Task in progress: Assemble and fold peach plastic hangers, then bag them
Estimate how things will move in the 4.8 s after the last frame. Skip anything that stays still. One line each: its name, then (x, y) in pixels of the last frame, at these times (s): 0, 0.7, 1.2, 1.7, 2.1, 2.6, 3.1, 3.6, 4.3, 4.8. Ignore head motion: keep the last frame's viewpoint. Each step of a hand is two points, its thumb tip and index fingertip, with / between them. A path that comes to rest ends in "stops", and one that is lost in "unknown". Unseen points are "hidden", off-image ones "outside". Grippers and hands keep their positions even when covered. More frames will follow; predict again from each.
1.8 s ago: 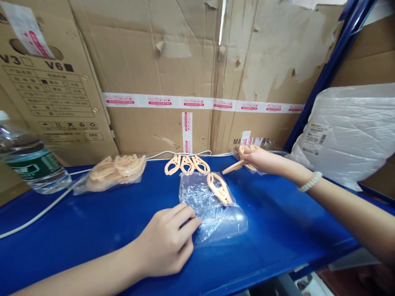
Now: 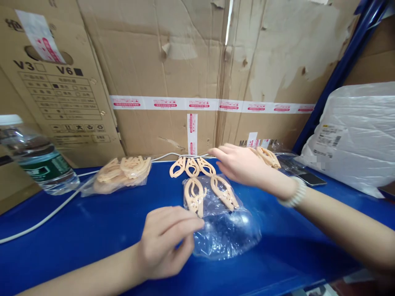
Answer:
folded peach hanger: (206, 167) (223, 170) (242, 171) (230, 232) (222, 187) (222, 191) stops
folded peach hanger: (192, 167) (192, 167) (192, 167) (192, 167) (192, 167) (194, 167) (202, 169) (220, 160) (206, 206) (196, 193)
clear plastic bag: (219, 218) (221, 219) (221, 220) (218, 213) (215, 216) (221, 215) (221, 215) (222, 213) (214, 208) (219, 217)
left hand: (192, 228)/(207, 229) (199, 228)/(209, 236) (198, 224)/(212, 221) (193, 217)/(211, 204) (197, 222)/(216, 211) (196, 225)/(212, 224) (191, 222)/(203, 232) (193, 219)/(210, 225) (192, 213)/(200, 224) (194, 217)/(204, 209)
right hand: (220, 166)/(212, 165) (236, 170)/(229, 169) (261, 166)/(255, 165) (256, 264)/(244, 265) (227, 202)/(226, 209) (201, 162)/(189, 162) (213, 165)/(208, 165) (236, 158)/(230, 157) (213, 239)/(207, 231) (206, 167)/(198, 168)

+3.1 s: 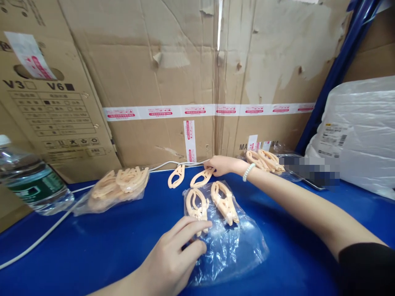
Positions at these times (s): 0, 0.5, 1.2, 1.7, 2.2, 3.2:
folded peach hanger: (202, 178) (218, 170) (206, 224) (193, 210) stops
folded peach hanger: (177, 176) (177, 176) (177, 176) (177, 176) (175, 180) (239, 262)
clear plastic bag: (223, 233) (224, 231) (214, 227) (220, 237) (221, 238) (218, 232)
left hand: (190, 243)/(204, 254) (192, 239)/(211, 247) (190, 234)/(199, 249) (193, 236)/(204, 227) (194, 241)/(206, 248) (191, 238)/(210, 224)
right hand: (213, 173)/(207, 173) (235, 166)/(229, 166) (215, 265)/(208, 254) (204, 177)/(196, 179) (186, 174)/(177, 173) outside

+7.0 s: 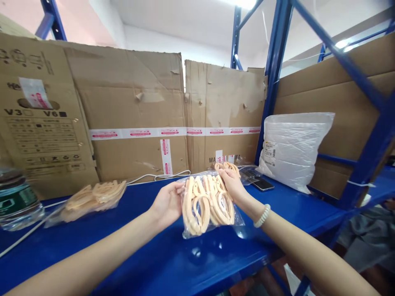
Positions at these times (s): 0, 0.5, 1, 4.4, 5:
clear plastic bag: (209, 204) (214, 200) (204, 198) (230, 170) (229, 166)
white padded parcel: (292, 150) (292, 150) hidden (271, 162) (291, 151)
left hand: (188, 183)/(181, 192) (202, 179)/(214, 185) (192, 179)/(204, 183) (224, 146)/(223, 147) (241, 163)/(238, 159)
right hand: (216, 166)/(217, 178) (225, 168)/(222, 177) unknown

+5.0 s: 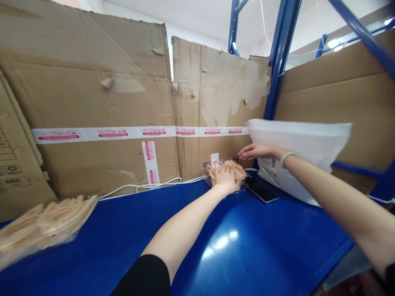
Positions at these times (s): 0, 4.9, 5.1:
clear plastic bag: (54, 222) (37, 235) (82, 215)
bunch of peach hangers: (65, 215) (50, 221) (85, 201)
left hand: (241, 171)/(238, 165) (50, 204)/(49, 205) (65, 197)/(71, 199)
right hand: (241, 156)/(240, 155) (55, 205)/(63, 206) (84, 195)/(86, 199)

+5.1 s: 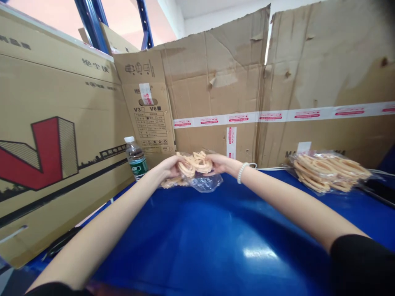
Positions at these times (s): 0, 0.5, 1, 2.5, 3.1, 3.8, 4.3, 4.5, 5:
clear plastic bag: (199, 170) (239, 194) (242, 187) (178, 172) (176, 175) stops
bunch of peach hangers: (195, 164) (237, 193) (246, 186) (247, 195) (253, 193) (247, 187) (242, 176) stops
peach folding hanger: hidden hidden hidden (252, 221) hidden hidden hidden hidden (271, 187)
left hand: (191, 157)/(191, 160) (225, 179)/(224, 182) (234, 161)/(235, 169) (171, 164)/(167, 162) (261, 251)/(271, 221) (240, 205)/(245, 203) (235, 186)/(234, 180) (236, 183)/(234, 177) (261, 227)/(255, 206)
right hand: (197, 159)/(196, 162) (240, 173)/(238, 173) (278, 182)/(273, 183) (261, 198)/(256, 182) (282, 174)/(278, 180) (257, 211)/(250, 184) (250, 174)/(250, 164) (255, 168)/(255, 164) (274, 157)/(276, 163)

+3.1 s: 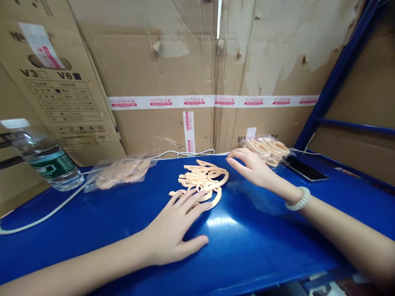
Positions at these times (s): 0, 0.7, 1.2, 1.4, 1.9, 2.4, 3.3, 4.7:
bunch of peach hangers: (201, 181) (199, 175) (198, 164) (200, 163) (195, 164) stops
peach folding hanger: hidden hidden hidden hidden (220, 172) (197, 200) (206, 209) (211, 212)
left hand: (206, 237)/(216, 206) (192, 194)/(198, 191) (191, 175)/(190, 168) (192, 172)/(190, 165) (205, 215)/(204, 194) (199, 196)/(198, 202) (197, 222)/(196, 216) (203, 201)/(204, 217)
right hand: (228, 159)/(226, 164) (207, 197)/(204, 171) (206, 161)/(207, 151) (211, 155)/(212, 151) (222, 143)/(225, 149) (196, 192)/(194, 198) (214, 189)/(216, 187) (223, 198)/(213, 200)

